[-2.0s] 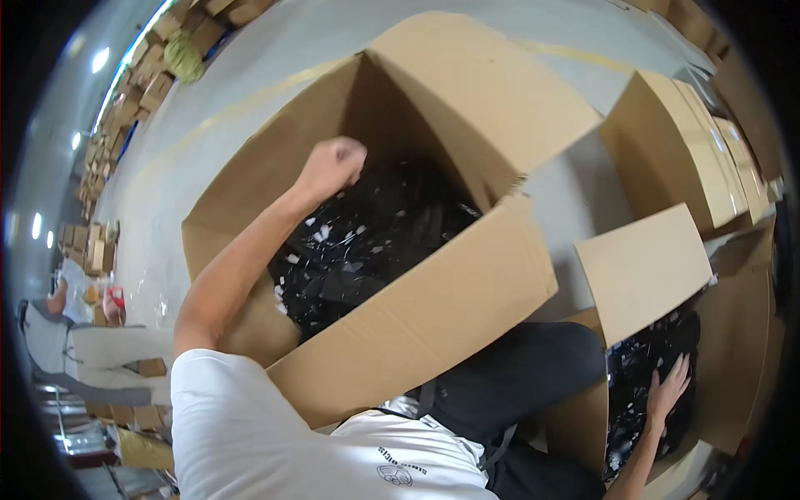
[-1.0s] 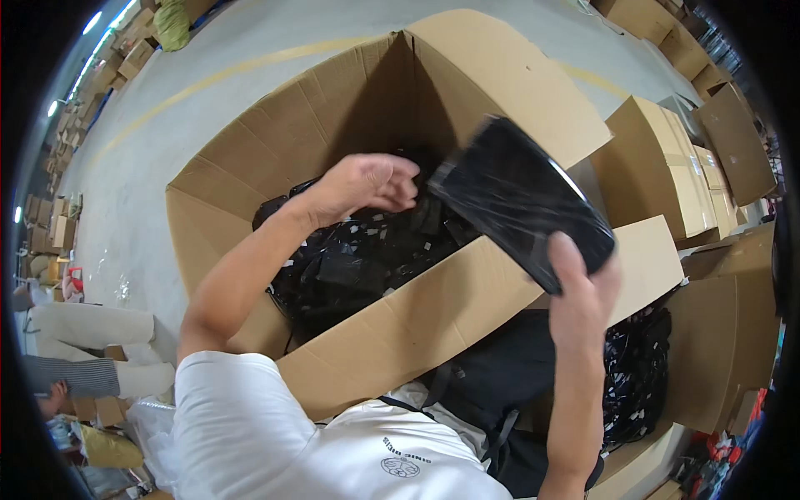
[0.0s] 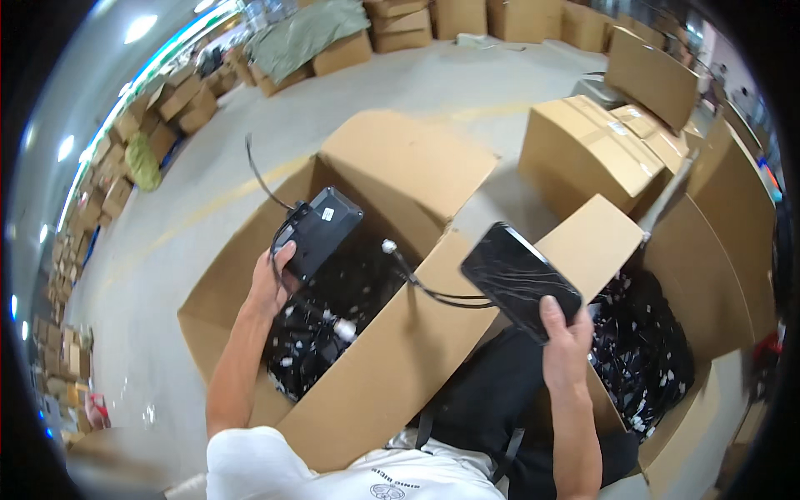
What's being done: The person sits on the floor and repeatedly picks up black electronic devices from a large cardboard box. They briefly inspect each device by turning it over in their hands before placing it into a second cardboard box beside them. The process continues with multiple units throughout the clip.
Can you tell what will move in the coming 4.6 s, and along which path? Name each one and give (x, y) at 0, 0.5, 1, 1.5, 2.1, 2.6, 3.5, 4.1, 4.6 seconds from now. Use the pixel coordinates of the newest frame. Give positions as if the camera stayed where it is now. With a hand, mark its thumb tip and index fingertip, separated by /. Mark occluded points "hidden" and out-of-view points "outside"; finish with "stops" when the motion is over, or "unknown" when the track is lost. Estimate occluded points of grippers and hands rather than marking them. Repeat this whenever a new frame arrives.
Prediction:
black display unit with cable: (520, 281) (548, 247) (578, 267) (647, 293) (683, 308) (691, 319) hidden hidden hidden
black display unit with cable: (319, 232) (476, 220) (536, 286) (604, 263) (669, 330) (673, 341) (606, 277) hidden hidden
left hand: (292, 241)/(300, 235) (458, 258)/(470, 253) (421, 254)/(432, 245) (626, 249)/(611, 228) (671, 332)/(663, 312) (591, 287)/(588, 283) (606, 270)/(596, 280) (621, 233)/(619, 230) (329, 343)/(313, 342)
right hand: (548, 298)/(551, 280) (514, 292)/(519, 263) (558, 347)/(582, 286) (694, 278)/(695, 247) (675, 339)/(667, 343) (675, 344)/(669, 345) (627, 301)/(641, 283) (621, 303)/(629, 278) (645, 351)/(652, 331)

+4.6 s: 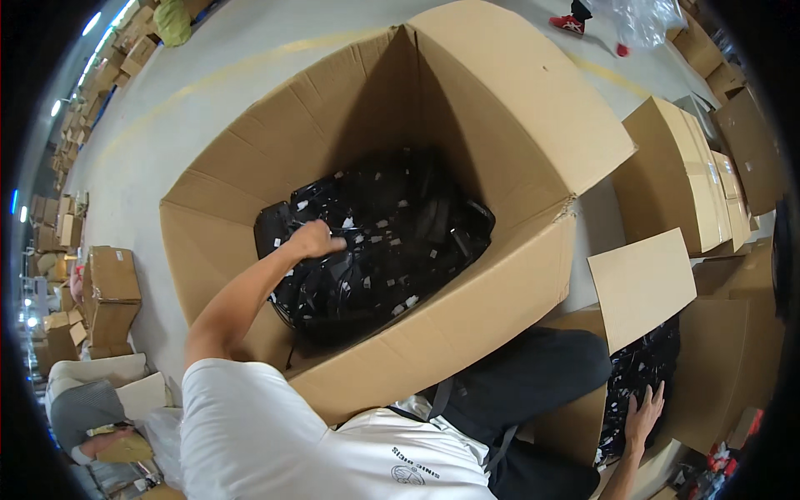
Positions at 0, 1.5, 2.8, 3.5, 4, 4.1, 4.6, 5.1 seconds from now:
black display unit with cable: hidden (655, 226) hidden (574, 490) (590, 457) (593, 458) hidden hidden
black display unit with cable: hidden hidden (577, 186) (562, 443) (536, 432) (539, 431) (625, 403) (622, 334)
left hand: (341, 255)/(321, 247) (355, 194)/(347, 189) (558, 255)/(571, 181) (570, 482)/(594, 496) (592, 457)/(622, 444) (620, 437)/(618, 427) (699, 425)/(696, 407) (660, 306)/(679, 311)
right hand: (636, 400)/(651, 386) (659, 285)/(647, 266) (665, 426)/(675, 408) (619, 462)/(611, 452) (582, 480)/(577, 457) (582, 485)/(580, 457) (632, 474)/(653, 455) (640, 361)/(634, 357)

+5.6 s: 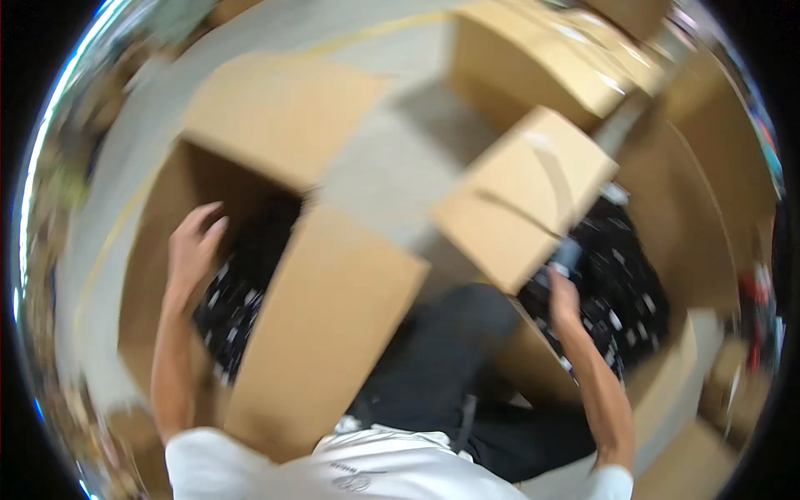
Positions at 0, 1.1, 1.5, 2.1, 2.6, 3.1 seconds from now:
black display unit with cable: (564, 259) (553, 266) stops
black display unit with cable: hidden (181, 313) (268, 322) (496, 330) (488, 370) hidden
black display unit with cable: hidden hidden hidden hidden (418, 373) (468, 381)
left hand: (216, 226)/(213, 211) (161, 248)/(174, 270) (115, 187)/(163, 196) (247, 276)/(250, 277) (377, 390)/(367, 338) (481, 391)/(493, 316)
right hand: (551, 264)/(541, 275) (519, 294)/(520, 282) (324, 284)/(302, 265) (502, 326)/(497, 297) (406, 401)/(425, 334) (461, 423)/(481, 360)

